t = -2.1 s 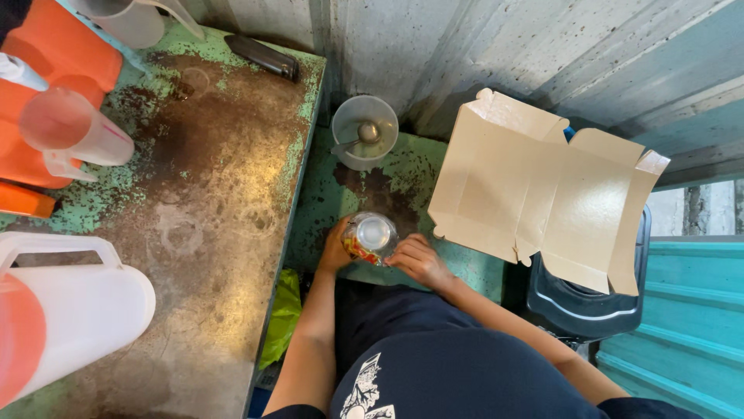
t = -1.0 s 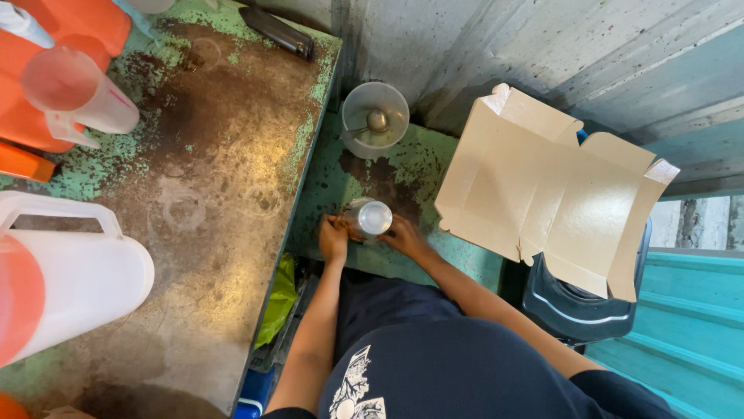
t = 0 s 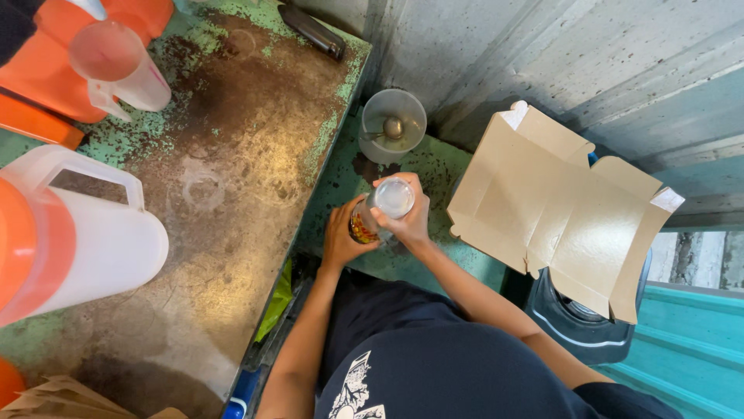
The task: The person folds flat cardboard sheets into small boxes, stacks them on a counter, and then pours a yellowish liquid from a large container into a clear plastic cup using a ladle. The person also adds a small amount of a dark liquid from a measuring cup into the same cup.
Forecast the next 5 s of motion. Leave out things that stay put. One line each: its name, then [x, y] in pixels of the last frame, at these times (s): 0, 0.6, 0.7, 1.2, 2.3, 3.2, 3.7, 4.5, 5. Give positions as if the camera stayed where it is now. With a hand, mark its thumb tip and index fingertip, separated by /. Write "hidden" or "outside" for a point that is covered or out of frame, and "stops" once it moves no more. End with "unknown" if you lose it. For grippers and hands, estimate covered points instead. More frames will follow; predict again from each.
sleeved stack of plastic cups: [378, 212] [360, 205] [361, 199] [369, 183] [379, 183] [406, 157] [424, 169] [425, 164] [430, 211]
left hand: [378, 243]/[360, 197] [358, 230]/[341, 188] [359, 225]/[341, 180] [386, 208]/[346, 162] [383, 213]/[348, 170] [398, 201]/[371, 155] [399, 221]/[390, 164] [406, 234]/[399, 180] [391, 262]/[410, 213]
right hand: [372, 210]/[389, 182] [358, 210]/[374, 183] [358, 201]/[374, 175] [362, 166]/[390, 157] [385, 168]/[405, 155] [418, 138]/[429, 105] [454, 151]/[449, 112] [442, 104]/[441, 50] [519, 121]/[470, 75]

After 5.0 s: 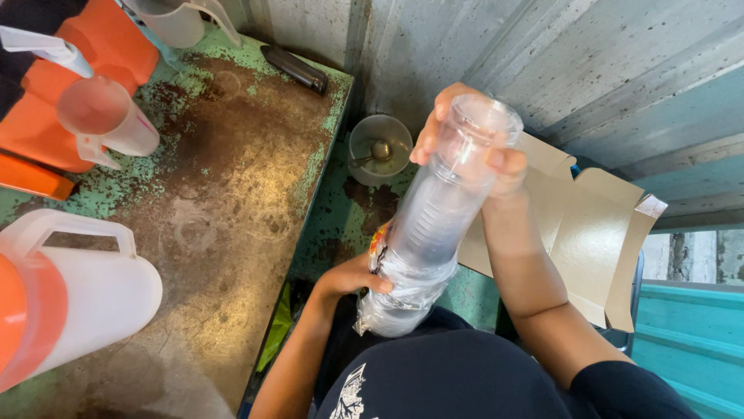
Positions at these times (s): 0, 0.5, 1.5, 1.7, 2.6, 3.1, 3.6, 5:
sleeved stack of plastic cups: [418, 242] [379, 219] [342, 180] stops
clear plastic cup: [456, 175] [572, 115] [423, 267] [395, 256] [543, 255] [478, 216] [412, 228] [355, 252]
unfolded cardboard box sheet: [575, 233] [575, 233] [575, 233] [575, 233] [658, 329] [634, 297] [630, 269] [630, 269]
round blue bucket lid: hidden hidden [583, 172] [583, 172] [583, 172] [583, 172] [523, 208] [422, 211]
left hand: [386, 289]/[402, 237] [370, 265]/[356, 213] [389, 274]/[353, 217] [408, 291]/[411, 203] [555, 256]/[574, 227] [485, 228]/[499, 189] [424, 242]/[421, 200] [376, 261]/[346, 220]
right hand: [494, 159]/[445, 115] [696, 86]/[622, 50] [500, 279]/[455, 266] [465, 288]/[451, 280] outside/[597, 405] [568, 352]/[569, 345] [568, 250]/[582, 249] [412, 121]/[417, 110]

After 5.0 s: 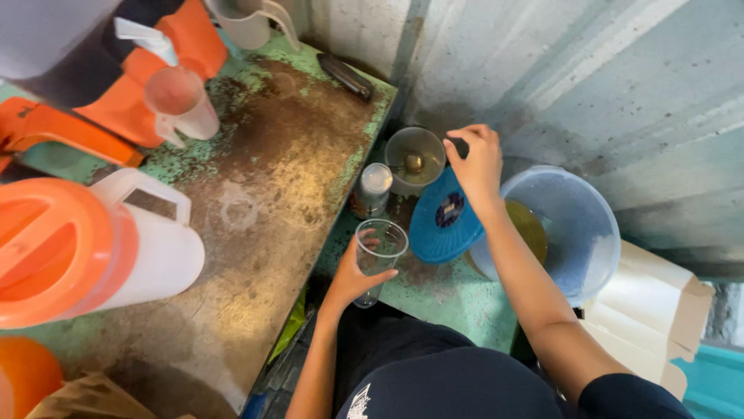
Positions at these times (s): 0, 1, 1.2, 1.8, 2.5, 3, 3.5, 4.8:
clear plastic cup: [375, 262] [302, 253] [302, 252] [300, 252] [291, 259] [286, 263] [364, 241] [486, 185]
metal ladle: [410, 165] [410, 165] [410, 165] hidden hidden hidden [495, 140] [560, 227]
measuring cup with pink markings: [181, 104] [200, 76] [199, 81] [199, 81] [199, 81] [199, 81] [199, 81] hidden
white dispenser tap handle: [142, 33] [142, 33] [142, 33] [148, 20] [158, 32] [158, 32] hidden hidden
left hand: [395, 274]/[371, 229] [313, 265]/[285, 222] [312, 266]/[284, 221] [308, 264]/[280, 219] [300, 274]/[273, 227] [291, 277]/[263, 228] [386, 265]/[359, 210] [491, 223]/[522, 161]
right hand: [447, 142]/[454, 132] [183, 103]/[214, 46] [202, 73]/[216, 21] [134, 6]/[125, 7] [284, 50]/[270, 40] [381, 177]/[370, 156] [546, 145]/[530, 144] [620, 224]/[598, 228]

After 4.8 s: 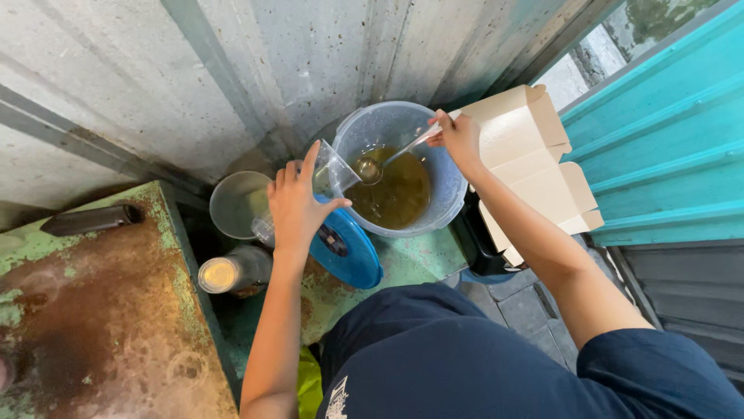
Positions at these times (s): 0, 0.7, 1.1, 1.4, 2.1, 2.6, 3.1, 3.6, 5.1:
clear plastic cup: [312, 186] [360, 143] [319, 154] [296, 167] [302, 158] [325, 151] [341, 137] [297, 152] [346, 139]
metal ladle: [405, 149] [429, 112] [440, 108] [389, 143] [397, 153] [446, 104] [400, 125] [394, 138] [409, 87]
left hand: [348, 207]/[315, 143] [393, 160]/[373, 97] [353, 170]/[314, 111] [331, 179]/[283, 127] [335, 176]/[301, 117] [356, 172]/[352, 111] [370, 154]/[342, 95] [327, 166]/[280, 116] [383, 153]/[364, 94]
right hand: [439, 108]/[430, 122] [466, 98]/[452, 102] [505, 83]/[483, 95] [398, 124]/[396, 130] [433, 110]/[424, 126] [496, 50]/[483, 73] [448, 120]/[435, 122] [421, 110]/[415, 117] [462, 39]/[454, 57]

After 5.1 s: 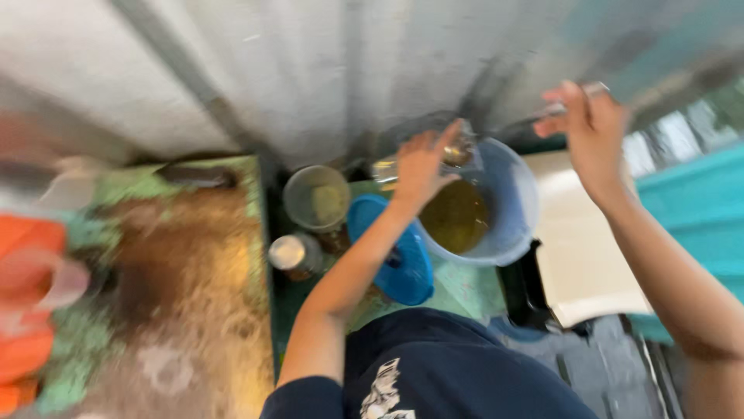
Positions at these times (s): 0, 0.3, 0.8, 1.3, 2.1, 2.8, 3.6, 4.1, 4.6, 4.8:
clear plastic cup: [427, 157] [419, 143] [377, 152] [380, 157] [382, 161] [373, 160] [310, 297] [239, 377] [209, 375] [196, 370]
metal ladle: [517, 122] [497, 129] [476, 160] [453, 178] [477, 170] [440, 135] [328, 178] [312, 180] [296, 182] [296, 182]
measuring cup with pink markings: [46, 282] [46, 282] [46, 282] [46, 282] [46, 282] [46, 282] [46, 282] [46, 282] [35, 269] [30, 264]
left hand: [457, 177]/[457, 120] [447, 159]/[434, 105] [405, 168]/[374, 117] [402, 178]/[377, 124] [402, 183]/[385, 128] [400, 175]/[374, 124] [341, 293]/[272, 291] [272, 349]/[187, 388] [240, 351]/[156, 395] [231, 347]/[143, 393]
right hand: [573, 90]/[557, 104] [563, 127]/[545, 130] [528, 132]/[515, 139] [489, 147]/[478, 157] [525, 141]/[509, 153] [488, 118]/[474, 124] [313, 153]/[315, 150] outside [56, 288]/[52, 209] [32, 286]/[42, 220]

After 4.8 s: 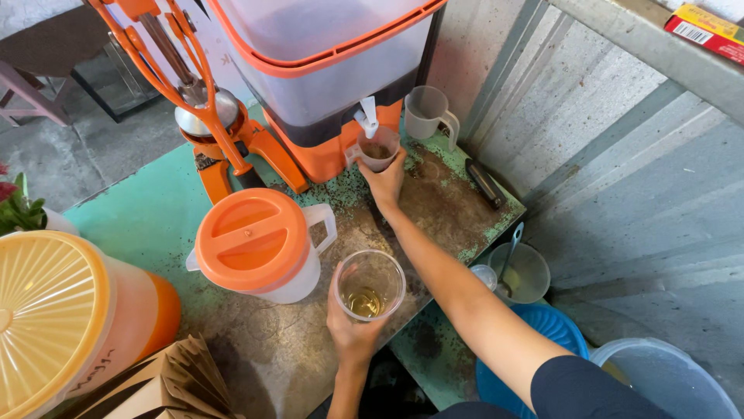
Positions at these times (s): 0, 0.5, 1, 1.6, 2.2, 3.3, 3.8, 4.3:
clear plastic cup: [369, 289] [372, 264] [397, 273] [374, 269] [343, 272] hidden hidden hidden
round blue bucket lid: [535, 347] [535, 347] [535, 347] [535, 347] [535, 347] outside outside outside
measuring cup with pink markings: [378, 149] [435, 196] [427, 266] [400, 257] [368, 155] [379, 186] hidden hidden
left hand: [393, 302]/[340, 264] [394, 279]/[342, 240] [413, 296]/[374, 245] [405, 288]/[353, 242] [379, 284]/[306, 278] [554, 377]/[560, 347] [567, 367]/[595, 341] outside
right hand: [354, 155]/[394, 134] [436, 231]/[429, 169] [460, 283]/[382, 234] [427, 271]/[375, 225] [343, 167]/[385, 135] outside outside outside

